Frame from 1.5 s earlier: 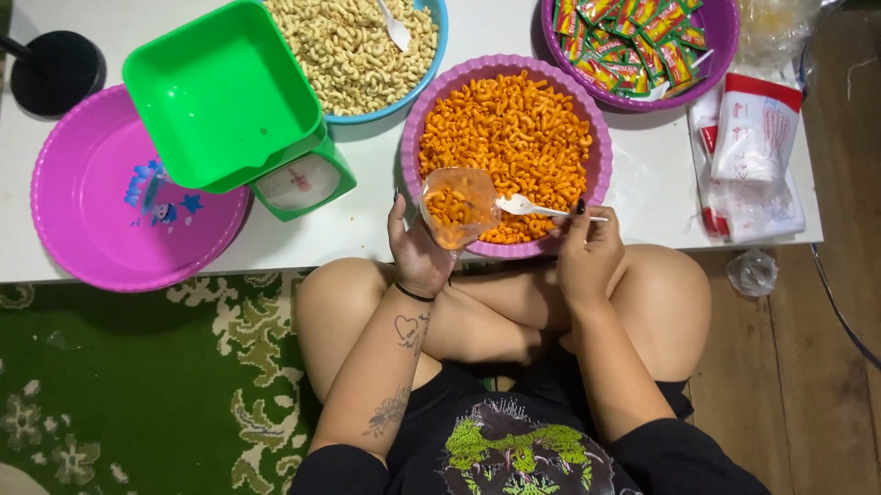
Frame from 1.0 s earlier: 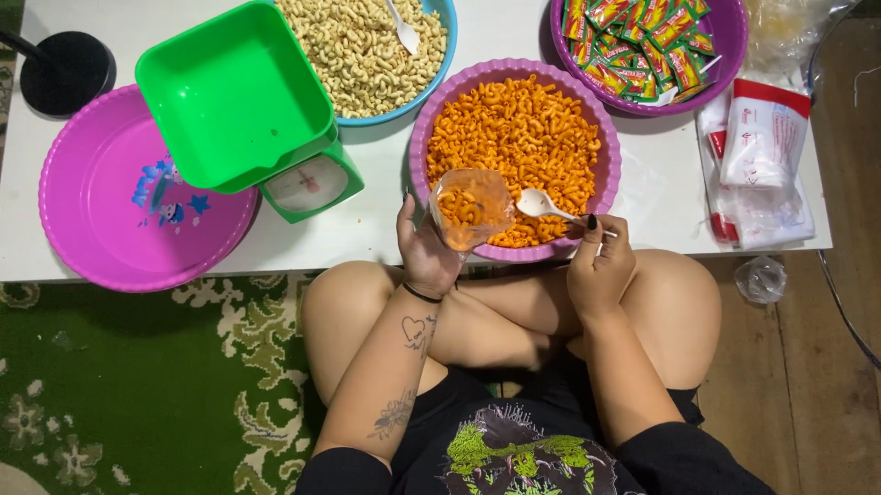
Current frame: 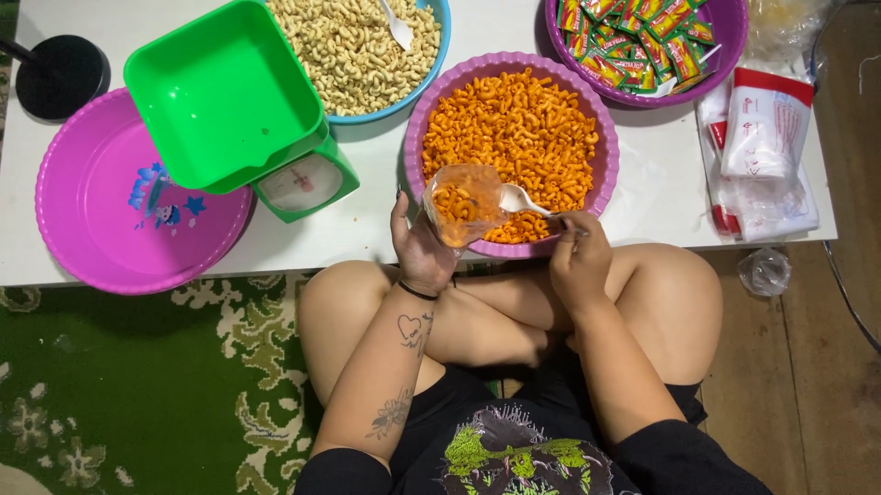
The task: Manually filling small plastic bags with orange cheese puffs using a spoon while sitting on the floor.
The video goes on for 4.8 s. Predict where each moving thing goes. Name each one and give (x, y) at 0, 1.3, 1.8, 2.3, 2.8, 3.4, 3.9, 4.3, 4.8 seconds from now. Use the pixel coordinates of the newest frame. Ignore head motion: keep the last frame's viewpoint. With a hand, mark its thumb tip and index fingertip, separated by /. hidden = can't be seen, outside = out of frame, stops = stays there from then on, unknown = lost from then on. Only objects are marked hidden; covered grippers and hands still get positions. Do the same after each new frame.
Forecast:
white plastic spoon: (534, 208) (496, 210) (484, 214) (576, 197) (541, 214) (546, 216) (553, 216) (603, 203) (516, 206)
small clear plastic bag of cheese puffs: (463, 205) (482, 208) (482, 207) (477, 205) (461, 203) (464, 201) (466, 201) (471, 200) (478, 205)
right hand: (568, 219)/(562, 220) (532, 202)/(524, 205) (521, 214)/(511, 224) (668, 221)/(662, 217) (575, 211)/(569, 217) (584, 209)/(575, 217) (606, 202)/(594, 212) (691, 209)/(678, 210) (561, 220)/(546, 217)

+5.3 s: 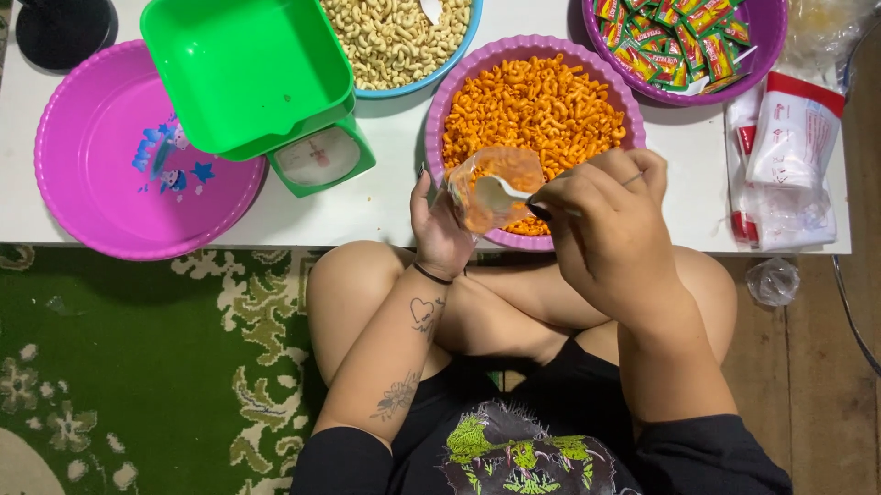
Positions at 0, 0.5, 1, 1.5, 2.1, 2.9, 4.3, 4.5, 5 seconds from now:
white plastic spoon: (518, 194) (520, 197) (534, 204) (516, 207) (656, 172) (573, 207) (522, 186) (506, 189) (512, 191)
left hand: (423, 177)/(473, 161) (424, 177)/(473, 159) (424, 176)/(471, 158) (423, 178)/(471, 161) (420, 176)/(463, 159) (413, 170)/(454, 156) (425, 177)/(465, 163) stops
right hand: (553, 207)/(540, 198) (567, 202)/(549, 194) (585, 216)/(567, 204) (559, 212)/(539, 208) (774, 198)/(746, 196) (613, 194)/(602, 210) (554, 180)/(550, 186) (536, 187)/(534, 190) (541, 191)/(530, 200)

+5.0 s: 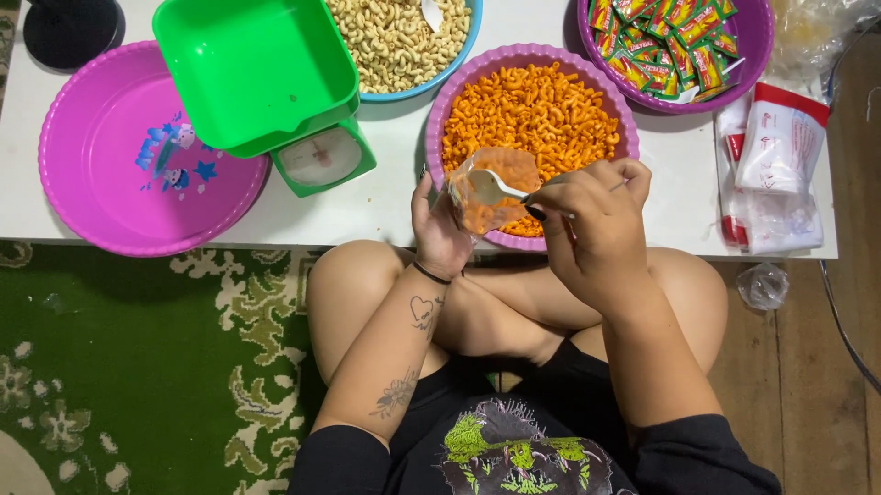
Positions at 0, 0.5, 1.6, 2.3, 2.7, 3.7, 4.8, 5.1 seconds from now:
white plastic spoon: (512, 191) (516, 188) (565, 203) (563, 203) (562, 201) (567, 190) (527, 178) (529, 193)
right hand: (541, 192)/(530, 200) (543, 190)/(532, 199) (603, 196)/(591, 205) (619, 192)/(604, 201) (614, 194)/(598, 201) (615, 182)/(606, 188) (567, 174)/(559, 179) (581, 193)/(569, 189)

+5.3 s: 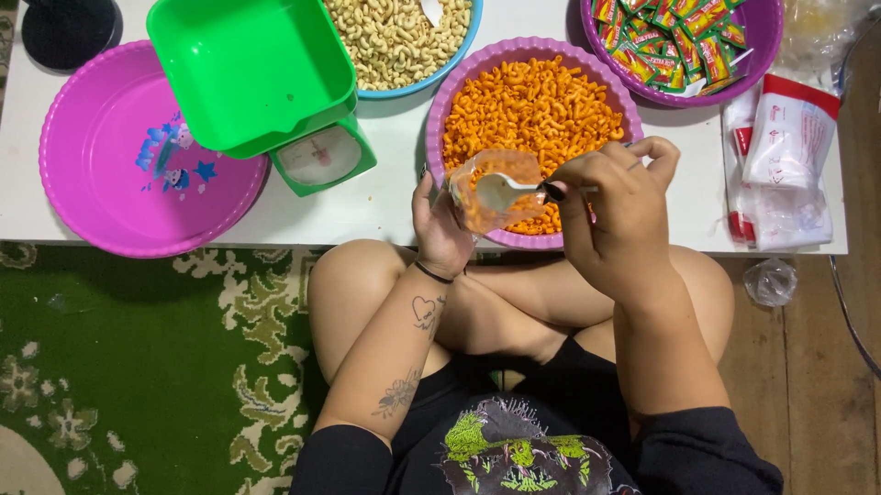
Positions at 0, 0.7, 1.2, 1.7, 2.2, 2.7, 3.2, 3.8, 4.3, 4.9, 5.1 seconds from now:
white plastic spoon: (520, 188) (530, 190) (520, 183) (522, 187) (517, 200) (524, 195) (520, 185) (664, 162) (576, 199) (560, 194) (565, 197)
small clear plastic bag of cheese puffs: (494, 190) (495, 190) (493, 191) (494, 190) (493, 189) (495, 188) (493, 189) (481, 183) (456, 180) (463, 182) (466, 179)
left hand: (425, 180)/(470, 165) (425, 178)/(468, 172) (425, 179)/(468, 166) (424, 179)/(469, 168) (425, 178)/(469, 165) (425, 177)/(468, 168) (426, 178)/(468, 168) (419, 176)/(469, 161) (421, 181)/(449, 176) (424, 183)/(449, 170) (425, 179)/(451, 168)
right hand: (567, 182)/(557, 182) (576, 180)/(564, 182) (554, 176)/(547, 183) (567, 186)/(550, 185) (563, 192)/(547, 191) (575, 193)/(562, 189) (559, 176)/(548, 182) (782, 195)/(781, 192) (622, 189)/(607, 201) (603, 190)/(587, 196) (616, 192)/(600, 200)

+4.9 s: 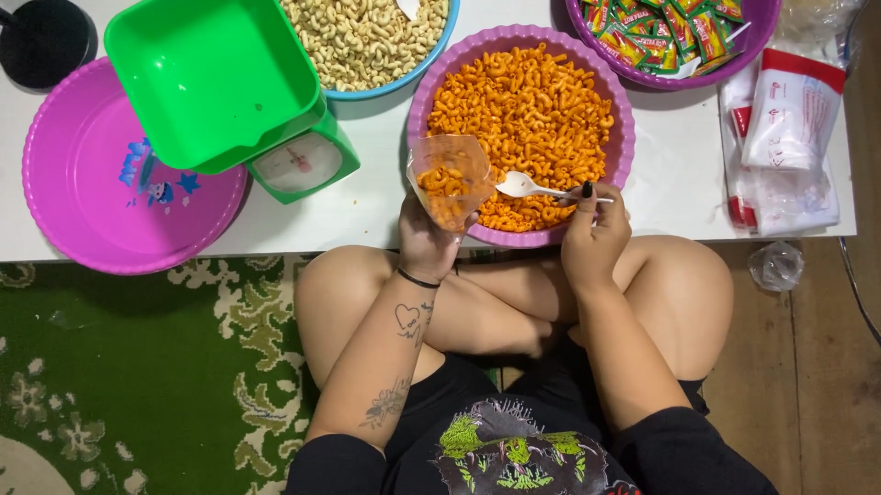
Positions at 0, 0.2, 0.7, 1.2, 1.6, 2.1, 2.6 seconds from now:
white plastic spoon: (545, 191) (551, 194) (618, 193) (482, 188) (492, 176) (502, 186) (499, 186)
small clear plastic bag of cheese puffs: (450, 182) (453, 179) (467, 180) (476, 185) stops
left hand: (410, 185)/(436, 171) (410, 182)/(437, 168) (417, 178)/(447, 155) stops
right hand: (589, 186)/(573, 192) (603, 187)/(588, 195) (732, 203)/(711, 207) (511, 164)/(507, 176) (525, 151)/(518, 165) (530, 162)/(532, 175) (529, 164)/(525, 179)

